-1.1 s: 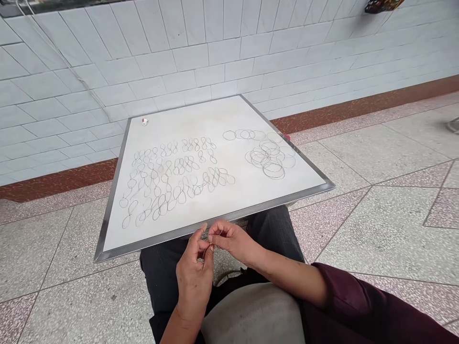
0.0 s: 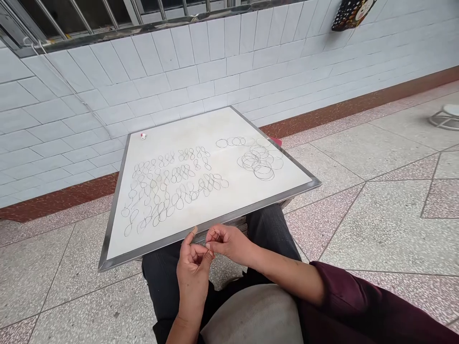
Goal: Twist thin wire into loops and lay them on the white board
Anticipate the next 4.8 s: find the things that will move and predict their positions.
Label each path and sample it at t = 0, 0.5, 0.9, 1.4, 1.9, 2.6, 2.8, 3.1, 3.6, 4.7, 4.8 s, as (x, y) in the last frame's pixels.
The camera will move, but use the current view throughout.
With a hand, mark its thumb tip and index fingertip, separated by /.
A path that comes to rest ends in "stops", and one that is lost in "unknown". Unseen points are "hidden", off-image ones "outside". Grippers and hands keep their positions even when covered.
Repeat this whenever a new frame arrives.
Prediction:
thin wire loop: (208, 246) (208, 242) (212, 244) (209, 242) (206, 241) (207, 235) (208, 234) (208, 233) (206, 235) stops
left hand: (212, 247)/(196, 229) (207, 245)/(194, 232) (212, 248)/(201, 232) (207, 246)/(196, 231) (205, 245)/(191, 231) (202, 243)/(196, 231) stops
right hand: (205, 247)/(209, 245) (209, 231)/(206, 238) (209, 230)/(206, 241) (211, 231)/(202, 236) (204, 242)/(205, 243) (205, 237)/(209, 239) (205, 235)/(209, 238) (206, 234)/(209, 236) (208, 231)/(207, 231) (208, 239)/(206, 239) (209, 239)/(205, 239)

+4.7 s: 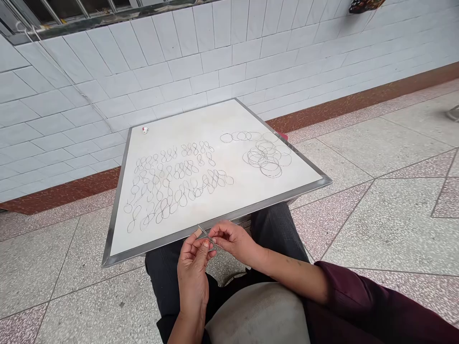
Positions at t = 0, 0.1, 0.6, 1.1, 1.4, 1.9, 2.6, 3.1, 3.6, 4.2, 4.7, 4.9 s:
thin wire loop: (207, 236) (207, 236) (208, 236) (207, 240) (207, 240) (205, 240) (208, 244) stops
right hand: (213, 239)/(210, 239) (214, 239)/(210, 239) (212, 239)/(210, 232) (210, 243)/(209, 233) (210, 244)/(208, 235) (210, 245)/(210, 234) (209, 249)/(212, 234) (210, 248)/(213, 234) (208, 254)/(209, 241) (209, 249)/(209, 247) (211, 246)/(208, 249) (211, 247)/(206, 250)

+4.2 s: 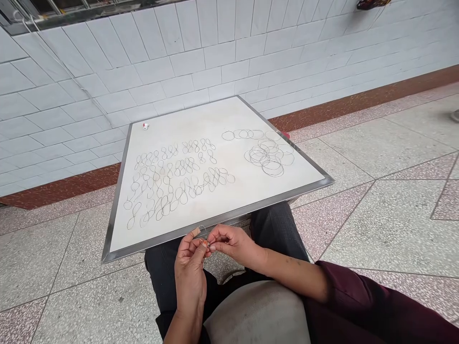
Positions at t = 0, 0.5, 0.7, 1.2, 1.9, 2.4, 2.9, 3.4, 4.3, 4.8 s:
thin wire loop: (207, 243) (207, 241) (208, 240) (209, 236) (208, 236) (207, 233) (205, 229) (205, 230) (206, 243) (208, 243)
left hand: (206, 241)/(198, 231) (205, 239)/(192, 229) (206, 239)/(194, 229) (208, 236)/(196, 226) (204, 236)/(194, 226) (205, 235)/(195, 226) (205, 232)/(200, 232) (203, 230)/(189, 222) (204, 243)/(192, 234) (207, 244)/(194, 234)
right hand: (209, 247)/(210, 245) (211, 243)/(209, 246) (212, 244)/(206, 248) (214, 241)/(210, 244) (214, 241)/(211, 243) (215, 238)/(211, 241) (213, 234)/(209, 238) (211, 232)/(210, 235) (211, 249)/(211, 243) (209, 252)/(211, 242)

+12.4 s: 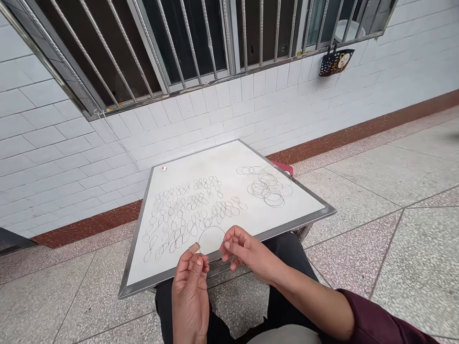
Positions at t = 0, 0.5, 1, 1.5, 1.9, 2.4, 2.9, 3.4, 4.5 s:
thin wire loop: (212, 239) (211, 245) (208, 246) (207, 247) (209, 258) (217, 268) (222, 272) (224, 275) (216, 275)
left hand: (200, 257)/(195, 246) (198, 261)/(194, 250) (199, 262)/(189, 249) (199, 262)/(190, 250) (204, 261)/(192, 251) (216, 266)/(206, 252) (225, 269)/(217, 253) (227, 279)/(219, 253) (220, 276)/(213, 259)
right hand: (224, 241)/(225, 242) (223, 244)/(220, 240) (220, 251)/(216, 245) (220, 252)/(212, 251) (222, 270)/(206, 246) (225, 283)/(209, 252) (225, 282)/(218, 266) (228, 284)/(222, 270) (218, 281)/(220, 279)

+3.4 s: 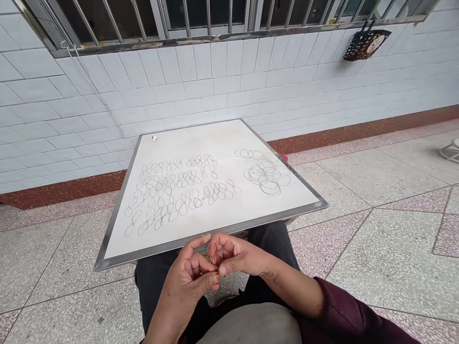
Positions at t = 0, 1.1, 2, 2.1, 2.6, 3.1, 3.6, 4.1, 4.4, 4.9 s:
thin wire loop: (216, 265) (206, 262) (208, 255) (208, 255) (205, 248) (198, 253) (197, 255) (198, 253) stops
left hand: (221, 269)/(211, 239) (211, 263)/(203, 244) (212, 260)/(201, 240) (212, 260)/(202, 241) (209, 255)/(197, 239) (198, 250)/(184, 235) (195, 249)/(182, 236) (195, 247)/(181, 235) (198, 247)/(185, 236) (198, 247)/(186, 237)
right hand: (221, 276)/(214, 258) (208, 269)/(210, 267) (206, 248)/(206, 253) (206, 247)/(205, 253) (206, 240)/(201, 240) (199, 263)/(202, 253) (205, 261)/(196, 260) (204, 254)/(197, 254) stops

